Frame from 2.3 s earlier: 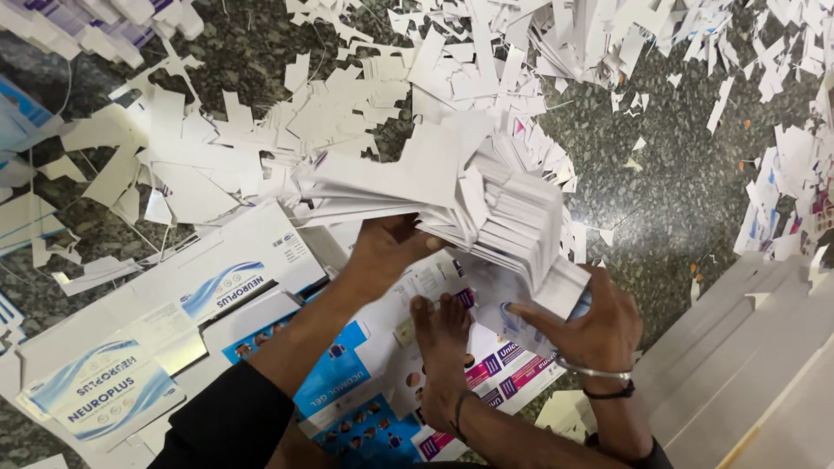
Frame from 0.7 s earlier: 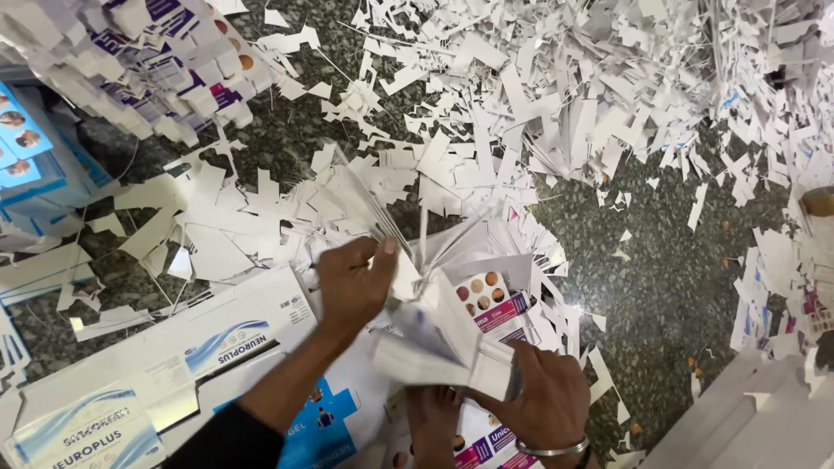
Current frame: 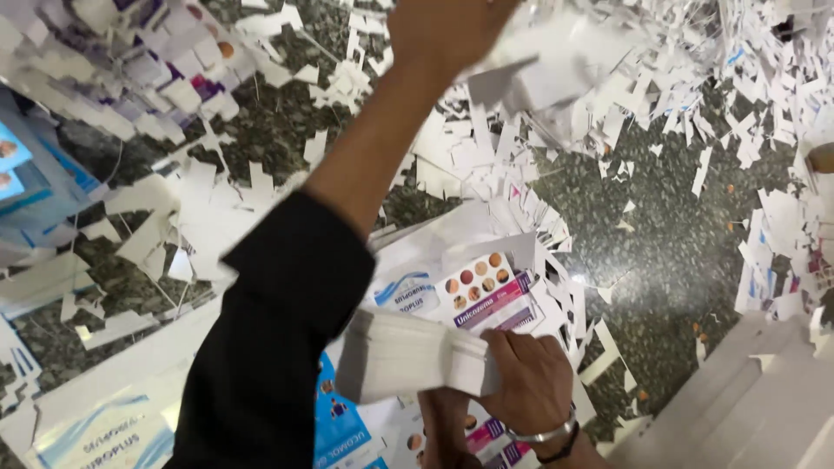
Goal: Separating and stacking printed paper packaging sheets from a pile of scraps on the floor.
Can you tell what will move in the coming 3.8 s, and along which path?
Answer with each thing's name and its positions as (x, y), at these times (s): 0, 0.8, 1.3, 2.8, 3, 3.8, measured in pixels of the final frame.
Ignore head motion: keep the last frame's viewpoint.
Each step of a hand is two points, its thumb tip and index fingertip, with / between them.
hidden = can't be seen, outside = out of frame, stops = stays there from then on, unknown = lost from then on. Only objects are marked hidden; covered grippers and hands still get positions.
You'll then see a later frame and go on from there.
white and blue Neuroplus carton stack: (410, 354) (472, 321) (558, 274) (211, 137) stops
left hand: outside/(473, 10) (398, 243)/(448, 247) (461, 345)/(444, 290) (351, 126)/(368, 203) (402, 152)/(390, 221) unknown
right hand: (467, 366)/(483, 334) (502, 369)/(546, 320) (545, 288)/(551, 263) (414, 329)/(419, 304) (413, 318)/(420, 308) (418, 310)/(423, 303)

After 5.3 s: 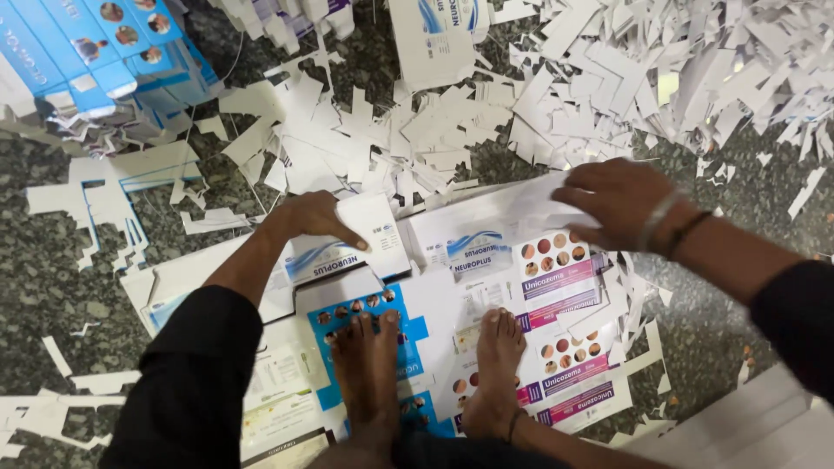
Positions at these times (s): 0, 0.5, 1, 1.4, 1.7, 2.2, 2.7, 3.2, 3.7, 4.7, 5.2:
white and blue Neuroplus carton stack: (280, 274) (266, 267) (309, 234) (162, 221) (66, 256) (244, 227) (234, 241) (235, 34) (550, 72) (364, 159) (354, 156)
left hand: (359, 249)/(332, 231) (357, 258)/(329, 230) (352, 288)/(327, 246) (183, 314)/(152, 265) (97, 336)/(61, 342) (285, 275)/(174, 219) (193, 447)/(120, 428) (167, 303)/(117, 299) (364, 258)/(340, 216) (316, 180)/(332, 151) (266, 235)/(191, 156)
right hand: (561, 231)/(549, 191) (355, 232)/(366, 218) (359, 258)/(367, 227) (177, 280)/(179, 153) (190, 224)/(203, 113) (302, 252)/(262, 230) (302, 215)/(271, 189) (390, 146)/(395, 112) (428, 200)/(444, 134) (417, 188)/(410, 141) (452, 154)/(450, 141)

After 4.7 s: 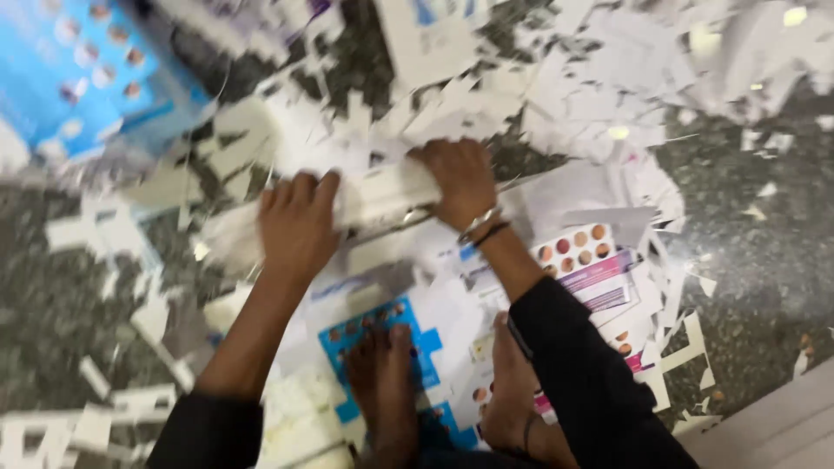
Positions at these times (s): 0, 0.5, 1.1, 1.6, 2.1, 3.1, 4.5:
white and blue Neuroplus carton stack: (352, 208) (344, 206) (345, 233) (340, 204) (333, 223) (346, 220) (340, 217)
left hand: (318, 210)/(331, 181) (270, 273)/(189, 202) (277, 265)/(187, 204) (284, 269)/(194, 200) (277, 257)/(224, 224) (217, 247)/(225, 274) (296, 260)/(306, 246)
right hand: (425, 207)/(412, 161) (460, 169)/(457, 153) (463, 152)/(438, 164) (479, 141)/(443, 158) (402, 186)/(424, 125) (340, 233)/(331, 199) (343, 236)/(332, 199)

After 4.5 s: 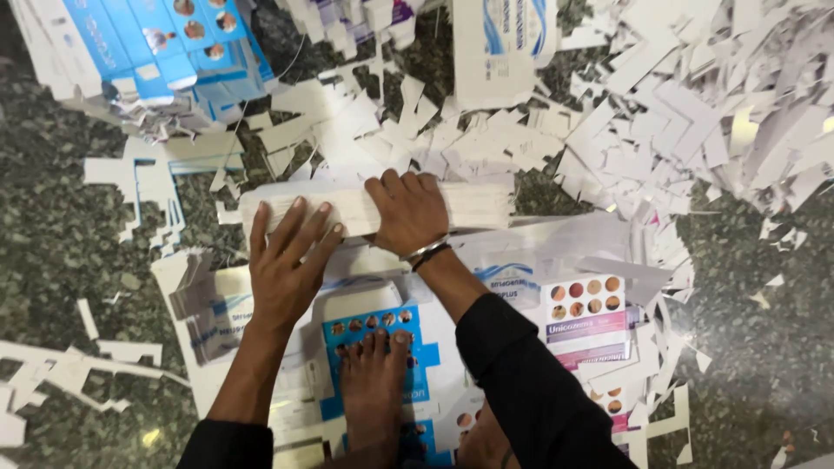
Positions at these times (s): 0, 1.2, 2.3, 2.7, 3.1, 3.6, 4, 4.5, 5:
white and blue Neuroplus carton stack: (375, 208) (373, 215) (683, 72) (615, 73) (612, 116) stops
left hand: (325, 240)/(339, 228) (211, 273)/(185, 278) (335, 322)/(313, 294) (337, 330)/(313, 303) (330, 331)/(310, 305) (320, 318)/(306, 297) (434, 311)/(442, 275) (571, 302)/(547, 271) (571, 274)/(548, 260)
right hand: (371, 228)/(372, 189) (364, 231)/(374, 193) (508, 346)/(521, 357) (577, 185)/(583, 180) (631, 187)/(632, 126) (598, 347)/(609, 317) (615, 339)/(656, 309) (620, 263)/(643, 254) (629, 268)/(636, 265)

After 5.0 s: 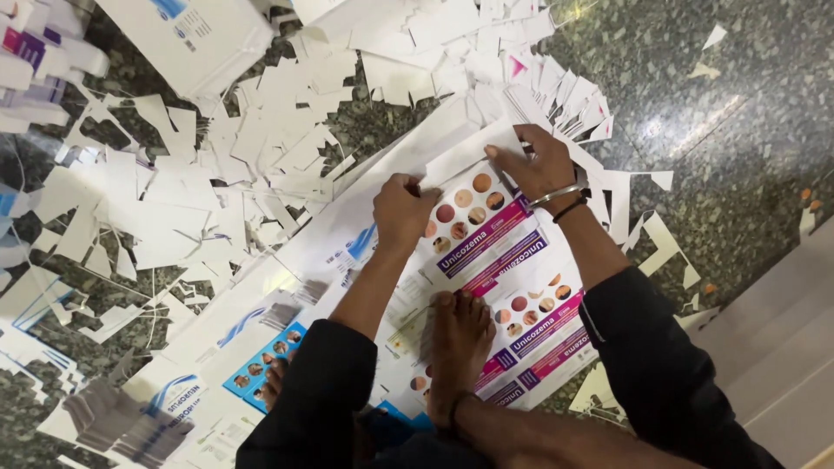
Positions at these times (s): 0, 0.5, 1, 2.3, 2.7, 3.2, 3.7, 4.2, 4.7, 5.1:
pink and purple Unicozema carton stack: (482, 224) (476, 221) (486, 226) (491, 236) (490, 241) (501, 238) (498, 253) (511, 263) (510, 263) (499, 254)
clump of white and purple paper offcuts: hidden hidden hidden (565, 149) (565, 149) (565, 149) (575, 192) (566, 183) (570, 168) (575, 169)
left hand: (439, 193)/(417, 187) (440, 194)/(424, 183) (448, 188)/(439, 166) (518, 181)/(498, 173) (517, 179)/(499, 175) (522, 181)/(507, 173) (527, 204)/(507, 204) (536, 224)/(519, 221) (531, 223)/(503, 224) (527, 209)/(505, 208)
right hand: (487, 155)/(503, 141) (484, 152)/(508, 132) (502, 146)/(521, 147) (535, 290)/(543, 272) (589, 234)/(591, 213) (479, 309)/(478, 291) (446, 335)/(439, 313) (440, 349)/(442, 312) (434, 349)/(437, 313) (437, 358)/(437, 312)

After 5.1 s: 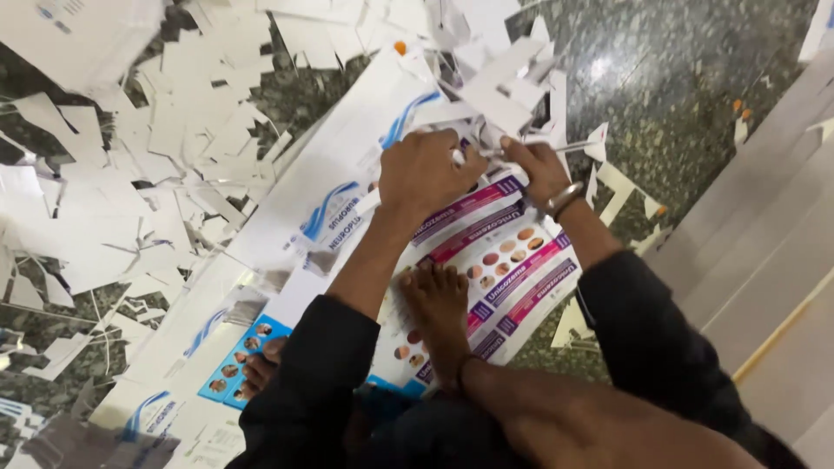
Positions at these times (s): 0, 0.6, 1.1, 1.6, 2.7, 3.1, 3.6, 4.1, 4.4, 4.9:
clump of white and purple paper offcuts: (506, 91) (524, 97) (629, 79) (589, 40) (601, 74) hidden hidden hidden hidden hidden
bunch of long white paper strips: hidden hidden hidden (635, 161) (635, 161) (635, 161) (635, 161) (635, 161) (635, 161) (659, 147)
left hand: (474, 153)/(454, 157) (471, 158)/(452, 161) (455, 134)/(439, 139) (452, 129)/(431, 133) (468, 141)/(455, 157) (462, 140)/(450, 151) (469, 148)/(452, 157) (469, 148)/(453, 163) (473, 160)/(455, 170) (472, 150)/(455, 161)
right hand: (415, 323)/(406, 277) (420, 314)/(409, 277) (421, 305)/(412, 279) (426, 294)/(415, 277) (429, 323)/(411, 282) (431, 320)/(412, 280) (426, 311)/(413, 277) (425, 319)/(412, 279) (424, 312)/(414, 280) (427, 312)/(415, 279)

